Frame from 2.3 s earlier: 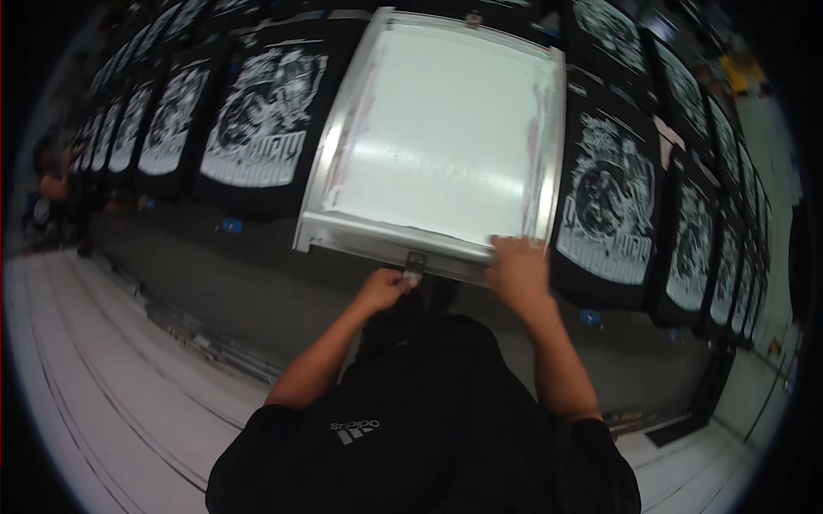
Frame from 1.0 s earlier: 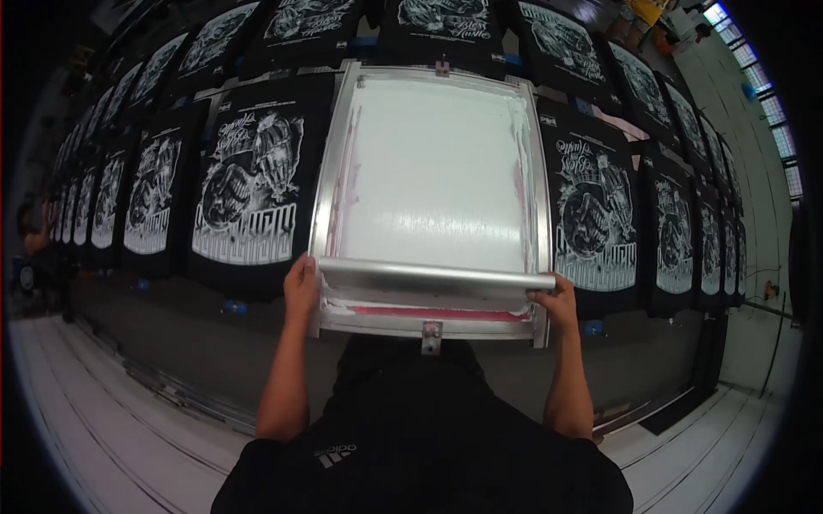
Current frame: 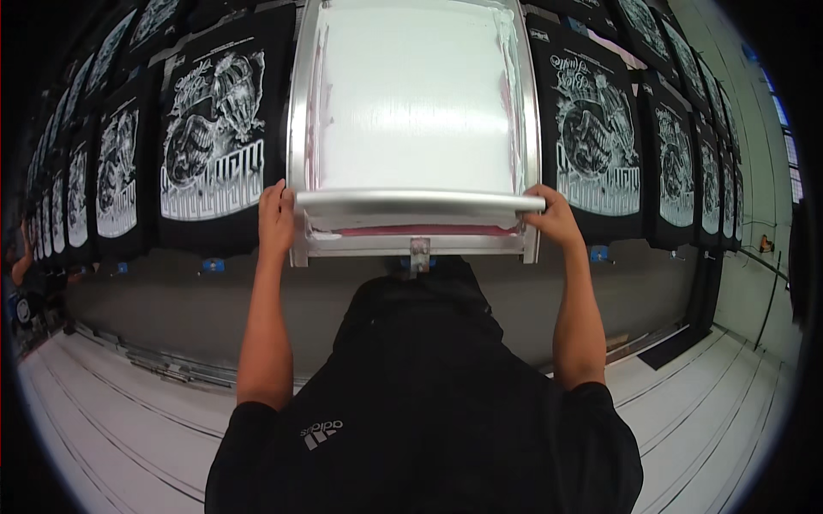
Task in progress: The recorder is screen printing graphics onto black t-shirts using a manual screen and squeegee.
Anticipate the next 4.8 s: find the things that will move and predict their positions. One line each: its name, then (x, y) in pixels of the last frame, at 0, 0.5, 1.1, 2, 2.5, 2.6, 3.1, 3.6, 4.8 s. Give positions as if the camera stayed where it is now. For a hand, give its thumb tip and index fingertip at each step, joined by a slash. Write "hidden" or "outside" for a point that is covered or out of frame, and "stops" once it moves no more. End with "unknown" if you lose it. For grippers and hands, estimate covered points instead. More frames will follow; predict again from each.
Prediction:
metal-handled squeegee: (418, 206) (427, 123) (419, 74) (423, 177) (418, 3) (419, 10) (425, 226) (419, 68) (423, 176)
left hand: (292, 195)/(282, 182) (328, 127)/(328, 114) (334, 90)/(340, 69) (328, 196)/(336, 175) (352, 7)/(344, 0) (349, 17)/(341, 9) (332, 244)/(335, 226) (334, 78)/(338, 62) (327, 193)/(336, 174)
right hand: (523, 217)/(524, 200) (532, 143)/(525, 128) (503, 90)/(496, 79) (518, 200)/(507, 176) (499, 20)/(487, 11) (505, 27)/(493, 18) (522, 237)/(511, 221) (513, 89)/(501, 71) (514, 197)/(506, 173)

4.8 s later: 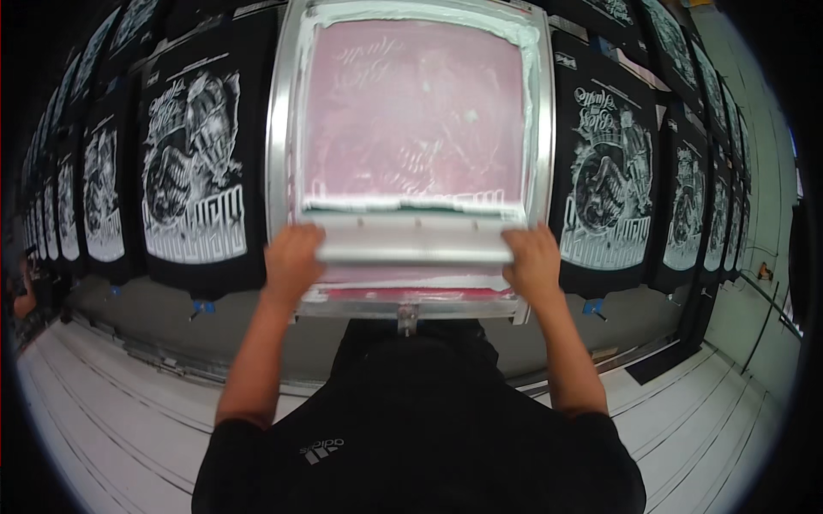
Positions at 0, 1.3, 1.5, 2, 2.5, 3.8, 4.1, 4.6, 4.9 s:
aluminum screen printing frame: (413, 139) (413, 143) (412, 142) (417, 141) (412, 156) (593, 169) (589, 175) (599, 179) (601, 175)
metal-handled squeegee: (415, 239) outside (393, 100) (415, 312) (415, 268) (603, 253) (599, 255) (595, 267) (621, 278)
left hand: (312, 251)/(320, 234) (416, 335)/(404, 344) (418, 326)/(410, 336) (414, 319)/(403, 307) (254, 274)/(260, 272) (505, 238)/(488, 227) (511, 242)/(494, 231) (540, 262)/(522, 242) (580, 276)/(583, 265)
right hand: (513, 260)/(507, 236) (473, 8)/outside (484, 110)/(461, 90) (466, 330)/(453, 312) (525, 285)/(529, 267) (657, 268)/(658, 257) (652, 271)/(654, 260) (649, 281)/(652, 269) (655, 284)/(653, 272)

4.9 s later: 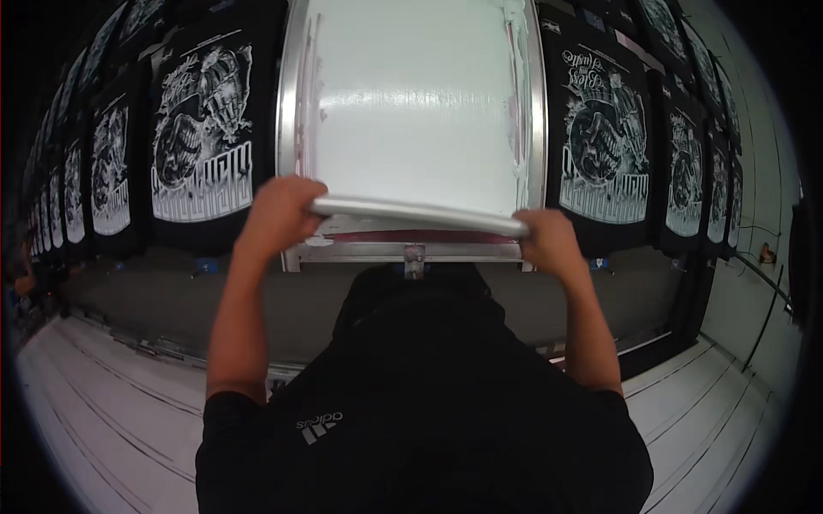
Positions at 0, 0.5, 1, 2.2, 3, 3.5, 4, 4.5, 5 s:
metal-handled squeegee: (420, 218) (413, 5) (417, 198) outside (421, 249) (416, 3) (421, 235) (417, 176) outside
left hand: (321, 215)/(319, 200) (324, 17)/outside (310, 215)/(312, 194) (342, 1)/outside (325, 266)/(333, 246) (342, 5)/outside (317, 253)/(319, 232) (319, 195)/(325, 176) outside
right hand: (527, 236)/(519, 218) (506, 23)/(501, 13) (532, 214)/(521, 194) (509, 9)/outside (516, 268)/(507, 244) (510, 19)/(499, 6) (527, 246)/(514, 227) (517, 205)/(507, 175) (511, 5)/outside

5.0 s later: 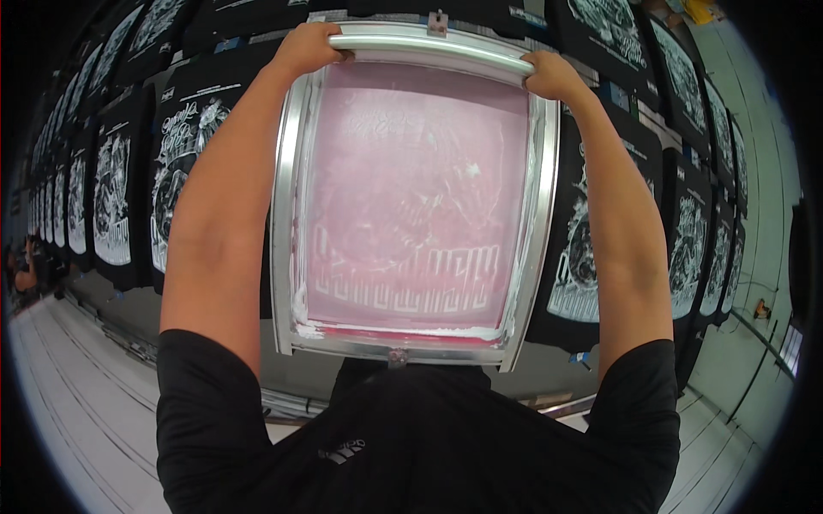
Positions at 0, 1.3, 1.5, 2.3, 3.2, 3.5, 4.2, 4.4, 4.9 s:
aluminum screen printing frame: (415, 189) (420, 191) (419, 186) (410, 179) (589, 209) (575, 218) (579, 216) (583, 215) (576, 222)
metal-handled squeegee: (432, 49) (403, 328) (403, 360) (407, 282) (593, 312) (583, 309) (582, 303) (583, 306) (609, 323)
left hand: (349, 59)/(342, 41) (406, 365)/(400, 370) (406, 360)/(403, 343) (275, 274)/(277, 261) (483, 299)/(473, 287) (471, 307)/(464, 293) (486, 301)/(473, 286) (494, 303)/(481, 288) (564, 322)/(564, 312)
right hand: (533, 81)/(521, 63) (461, 343)/(447, 329) (452, 378)/(440, 364) (511, 303)/(518, 284) (645, 327)/(649, 316) (637, 318)/(639, 306) (640, 318)/(642, 304) (638, 321)/(640, 309) (649, 328)/(647, 318)

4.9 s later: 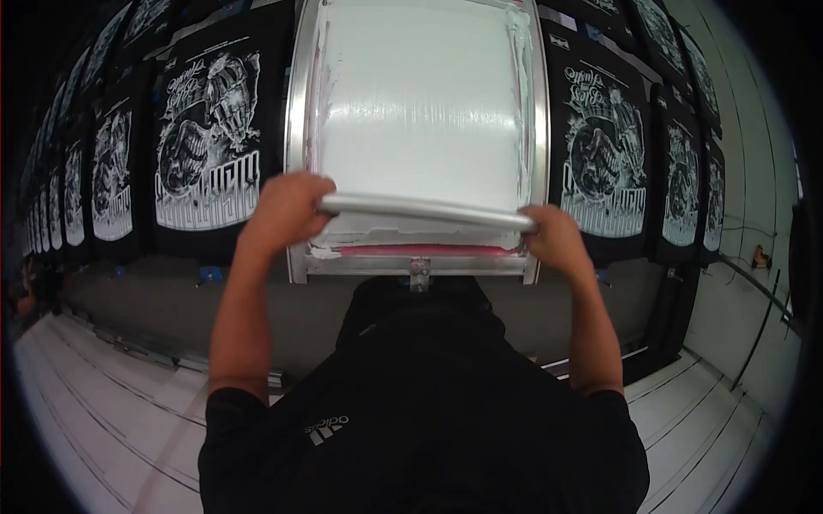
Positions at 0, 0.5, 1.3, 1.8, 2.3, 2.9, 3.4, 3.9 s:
metal-handled squeegee: (426, 216) (418, 28) (422, 261) (423, 99) (418, 50) (425, 268) (418, 14) (425, 254)
left hand: (330, 211)/(326, 199) (334, 43)/(337, 27) (331, 274)/(331, 258) (329, 112)/(333, 91) (333, 52)/(320, 43) (332, 287)/(340, 268) (345, 19)/(339, 7) (323, 269)/(328, 252)
right hand: (531, 233)/(524, 218) (504, 46)/(497, 34) (520, 275)/(511, 256) (522, 125)/(511, 103) (525, 70)/(513, 53) (513, 285)/(505, 262) (507, 36)/(497, 22) (529, 267)/(516, 248)

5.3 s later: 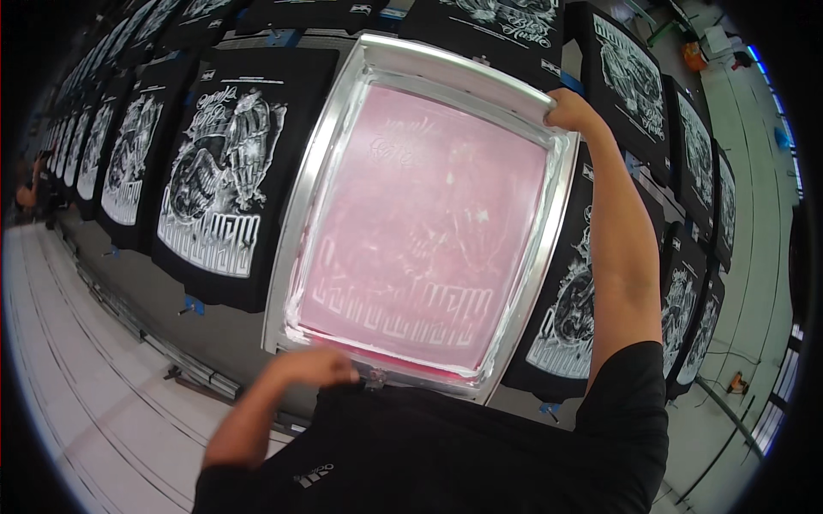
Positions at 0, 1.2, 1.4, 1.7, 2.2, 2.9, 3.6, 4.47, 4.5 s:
aluminum screen printing frame: (431, 216) (425, 218) (410, 220) (433, 221) (514, 253) (586, 287) (590, 296) (611, 313) (611, 313)
metal-handled squeegee: (460, 77) (380, 380) (381, 357) (399, 322) (488, 364) (564, 361) (564, 359) (593, 364) (599, 353)
left hand: (354, 382)/(343, 379) (380, 381)/(373, 367) (369, 382)/(357, 382) (247, 281)/(248, 277) (349, 324)/(351, 309) (471, 342)/(464, 327) (478, 337)/(475, 322) (547, 356)/(552, 347) (555, 343)/(560, 333)
right hand: (548, 123)/(544, 105) (422, 401)/(415, 389) (463, 387)/(467, 375) (489, 363)/(495, 348) (565, 394)/(572, 381) (620, 377)/(624, 365) (617, 378)/(621, 368) (625, 376)/(626, 367) (632, 366)/(633, 357)

